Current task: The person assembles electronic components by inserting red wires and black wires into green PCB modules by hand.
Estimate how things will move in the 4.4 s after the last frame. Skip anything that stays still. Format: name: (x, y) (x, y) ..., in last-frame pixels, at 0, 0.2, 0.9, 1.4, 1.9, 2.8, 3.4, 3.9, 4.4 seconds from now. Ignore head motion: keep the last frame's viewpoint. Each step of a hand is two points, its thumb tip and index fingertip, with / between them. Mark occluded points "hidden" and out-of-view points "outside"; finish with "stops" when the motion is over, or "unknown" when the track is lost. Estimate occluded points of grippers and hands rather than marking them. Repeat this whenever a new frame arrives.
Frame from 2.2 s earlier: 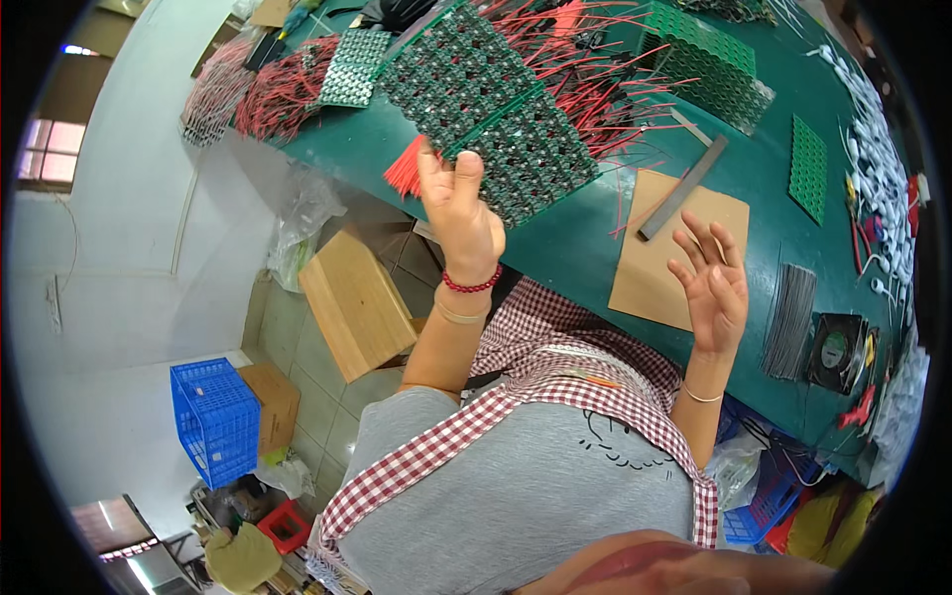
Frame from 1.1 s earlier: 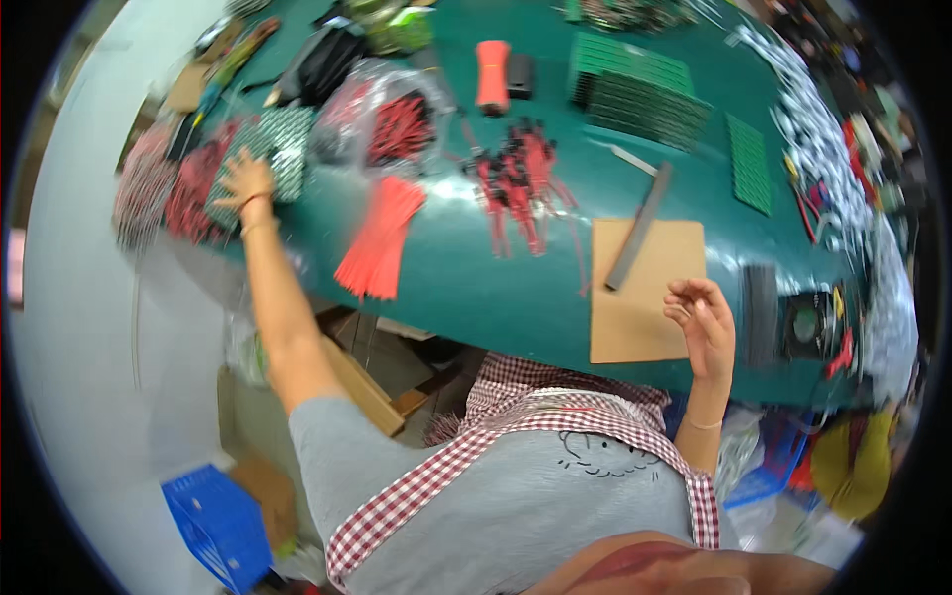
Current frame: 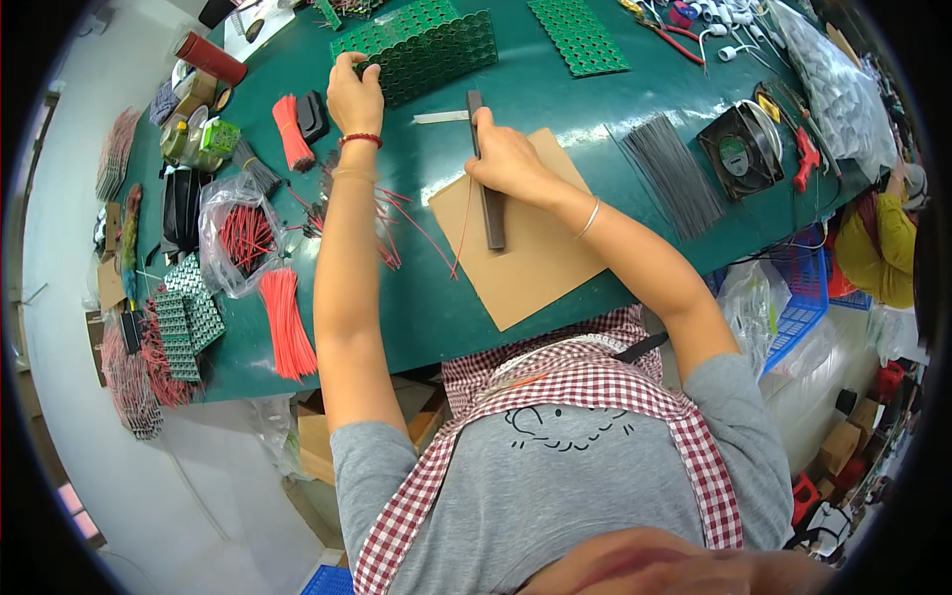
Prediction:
long dark gray bar: (486, 170) (486, 168) (481, 171) (481, 171) (481, 171) (473, 170) (466, 110) (454, 109) (454, 109)
green PCB panel: (577, 33) (577, 33) (604, 28) (578, 221) (555, 223) (574, 222) (570, 246) (648, 195) (582, 281)
pair of thin red wires: (463, 226) (463, 226) (478, 206) (404, 220) (416, 214) (437, 148) (452, 105) (497, 158) (508, 149)
left hand: (375, 66)/(360, 60) (370, 73)/(351, 62) (484, 233)/(463, 223) (405, 264)/(401, 267) (433, 251)/(411, 238) (469, 197)/(444, 202) (434, 114)/(432, 104) (486, 196)/(465, 172) (488, 173)/(470, 170)
right hand: (476, 159)/(483, 126) (473, 143)/(481, 118) (587, 44)/(617, 9) (593, 293)/(619, 218) (567, 281)/(593, 217) (593, 285)/(616, 214) (600, 312)/(616, 238) (643, 274)/(688, 205) (629, 339)/(630, 270)

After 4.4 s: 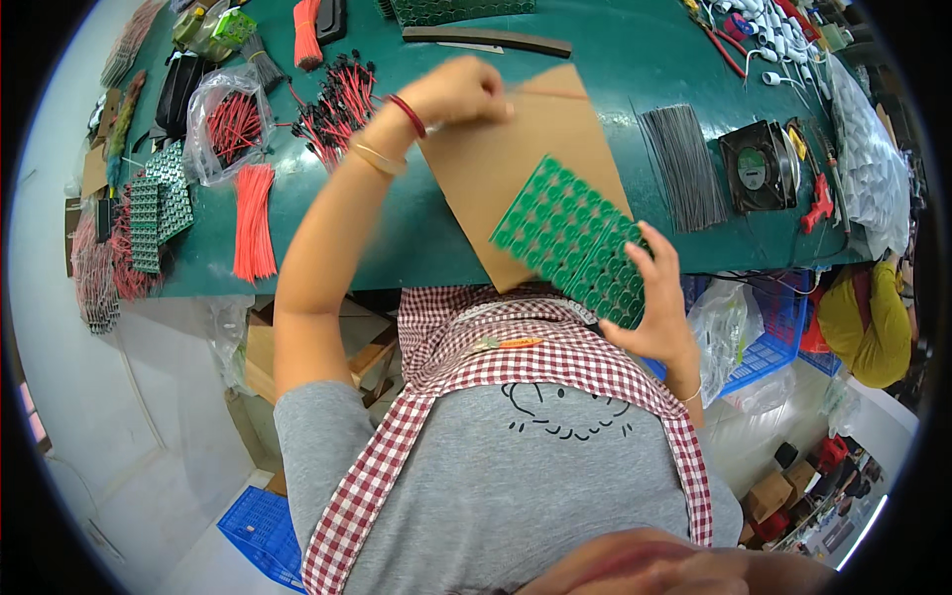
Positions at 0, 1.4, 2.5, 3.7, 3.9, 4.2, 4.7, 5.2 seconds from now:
green PCB panel: (577, 241) (518, 194) stops
pair of thin red wires: (533, 94) hidden (539, 152) (534, 158) (535, 153) (537, 153) (541, 139) (542, 141)
left hand: (507, 109)/(488, 102) outside (490, 210)/(510, 220) (479, 222)/(489, 221) (479, 219)/(489, 217) (475, 223)/(484, 218) (484, 226)/(487, 235) (494, 228)/(485, 231)
right hand: (609, 316)/(630, 243) (586, 224)/(540, 158) (547, 116)/(539, 132) (514, 173)/(509, 172) (494, 192)/(493, 193) (492, 195)/(494, 195) (491, 212)/(497, 207) (495, 215)/(502, 209)

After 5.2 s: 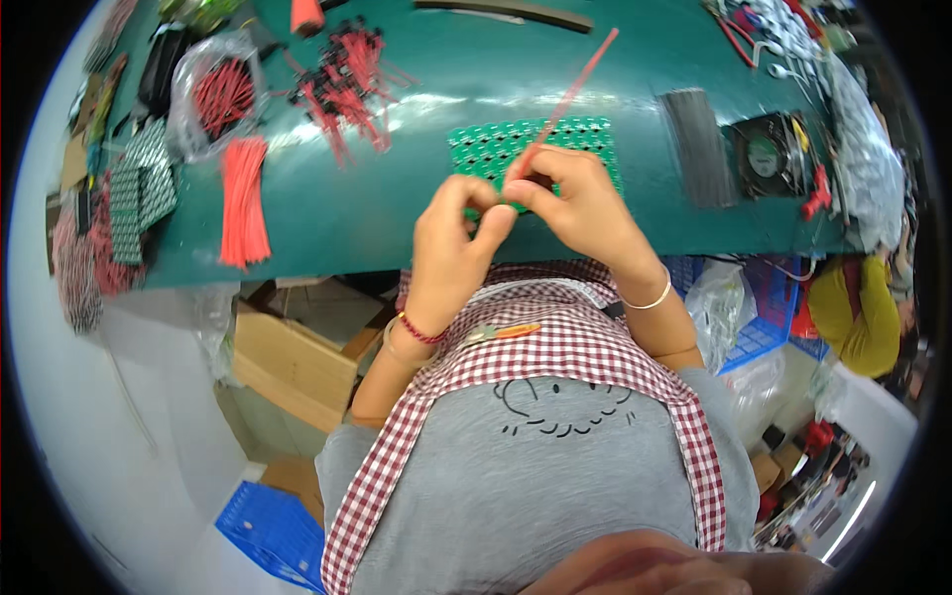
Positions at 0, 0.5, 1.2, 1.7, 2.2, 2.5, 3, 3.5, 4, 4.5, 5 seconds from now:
pair of thin red wires: (558, 113) (294, 159) (275, 170) stops
small bunch of red-black connector wires: hidden hidden (323, 133) (346, 165) (355, 181) (347, 180) (334, 181) stops
red-black wire with black connector: hidden hidden hidden hidden hidden hidden (411, 135) (433, 133) (474, 145) (499, 137) (504, 155)
left hand: (507, 204)/(497, 207) (301, 211)/(301, 222) (343, 152)/(331, 162) (363, 201)/(353, 187) (370, 201)/(358, 199) (356, 198)/(340, 188) (399, 160)/(392, 149) (432, 140)/(446, 142) (475, 153)/(474, 162) (484, 166)/(478, 176) (477, 192)/(481, 212)
right hand: (510, 190)/(517, 183) (483, 187)/(482, 146) (524, 225)/(513, 140) (398, 165)/(393, 140) (405, 113)/(420, 113) (412, 114)/(434, 112) (398, 117)/(417, 112) (430, 110)/(436, 122) (470, 132)/(482, 130) (492, 140)/(496, 135) (498, 175)/(491, 175)

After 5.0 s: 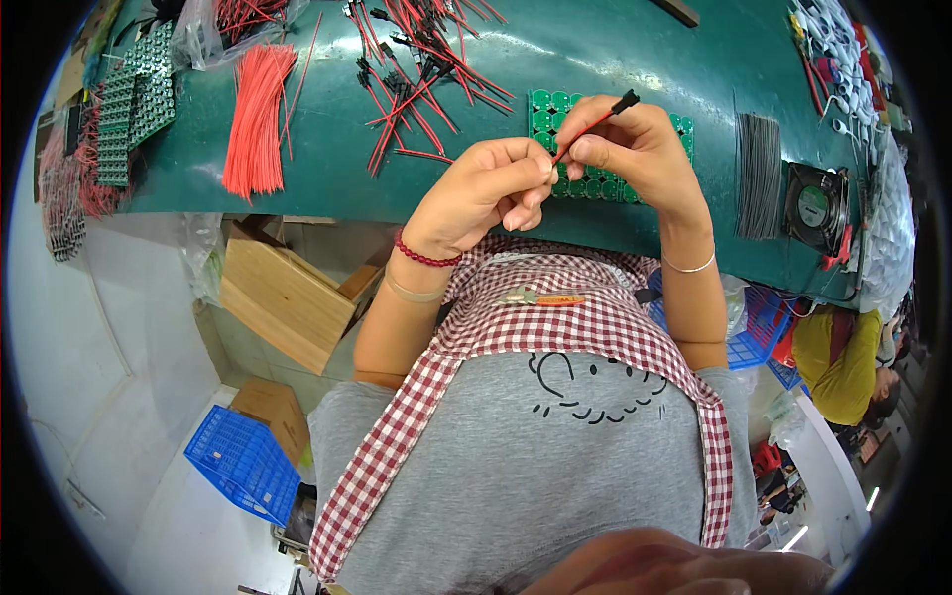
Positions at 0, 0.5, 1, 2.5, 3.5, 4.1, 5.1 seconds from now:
red-black wire with black connector: (592, 128) (585, 54) (569, 56) (560, 66) stops
red-black wire with black connector: (430, 155) (430, 155) (470, 160) (613, 138) (600, 71) (586, 74) (575, 69)
red-black wire with black connector: hidden hidden hidden hidden hidden (469, 133) (604, 142)
left hand: (543, 155)/(542, 176) (507, 153)/(505, 142) (458, 161)/(454, 157) (558, 164)/(562, 193) (479, 111)/(481, 105) (463, 122)/(475, 109) (546, 175)/(553, 151)
right hand: (573, 144)/(564, 142) (568, 93)/(573, 96) (557, 89)/(564, 87) (583, 161)/(576, 153) (577, 96)/(585, 93) (568, 101)/(579, 97) (599, 146)/(597, 148)

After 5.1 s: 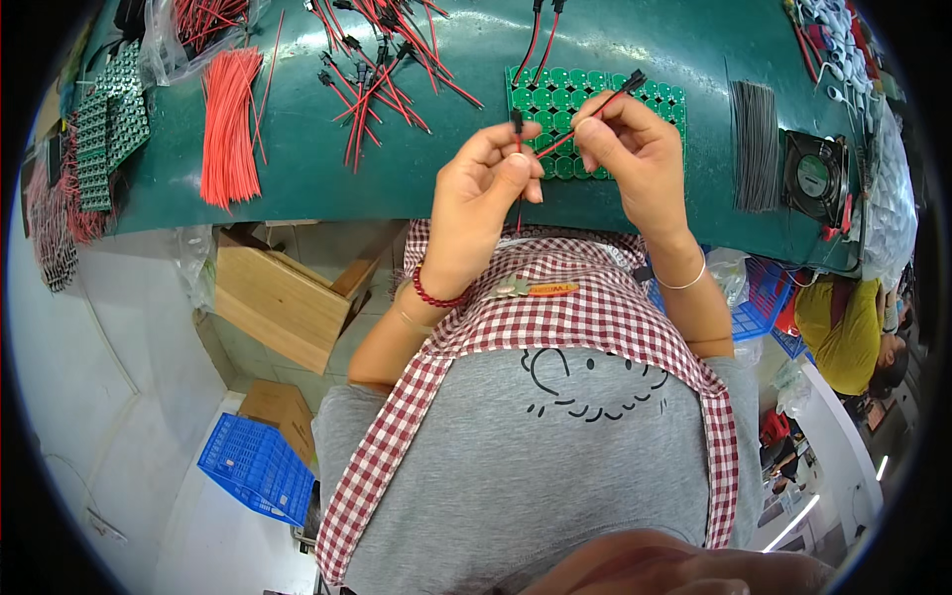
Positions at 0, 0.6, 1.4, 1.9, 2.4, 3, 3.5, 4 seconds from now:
red-black wire with black connector: (586, 119) (591, 40) (591, 45) (592, 45) (573, 36) (567, 42) stops
red-black wire with black connector: (519, 161) (497, 151) (496, 151) (496, 152) (509, 150) (533, 141) (604, 153) (615, 52)
left hand: (527, 158)/(534, 131) (504, 144)/(510, 139) unknown
right hand: (582, 123)/(580, 125) (571, 67)/(578, 66) (571, 66)/(581, 67) (568, 68)/(581, 69) (566, 64)/(577, 59) (556, 113)/(568, 115) (575, 180)/(570, 174) (594, 68)/(594, 69)

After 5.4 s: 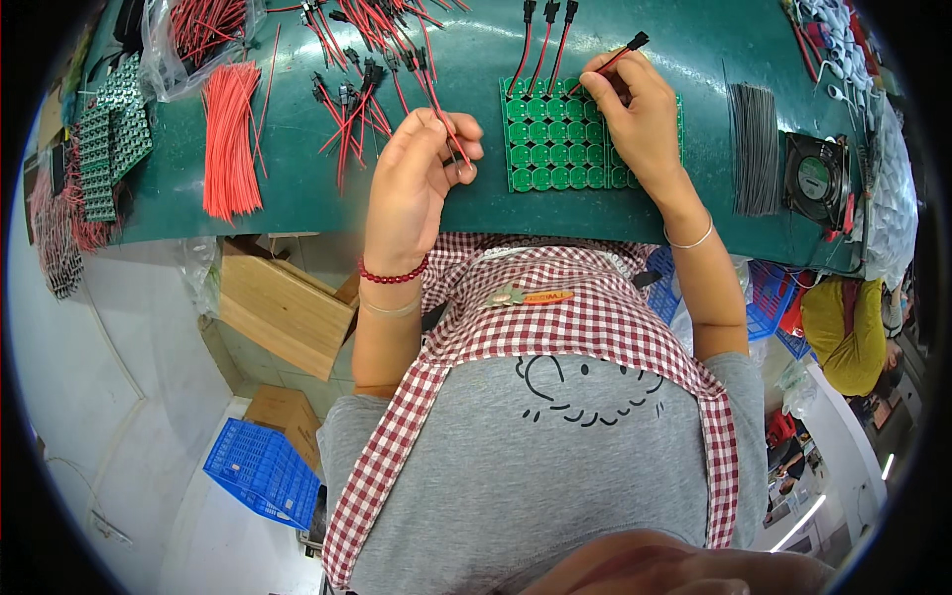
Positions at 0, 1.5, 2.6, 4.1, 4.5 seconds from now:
red-black wire with black connector: (604, 65) (574, 51) stops
red-black wire with black connector: (439, 112) (652, 127) (642, 82) (622, 79) (624, 85)
red-black wire with black connector: (403, 104) (576, 163) (541, 134) hidden hidden
left hand: (436, 115)/(452, 127) (557, 185)/(557, 188) (536, 158)/(546, 154) unknown
right hand: (586, 76)/(594, 74) (628, 138)/(624, 130) (631, 85)/(623, 82) (596, 85)/(598, 80) (597, 88)/(599, 81)

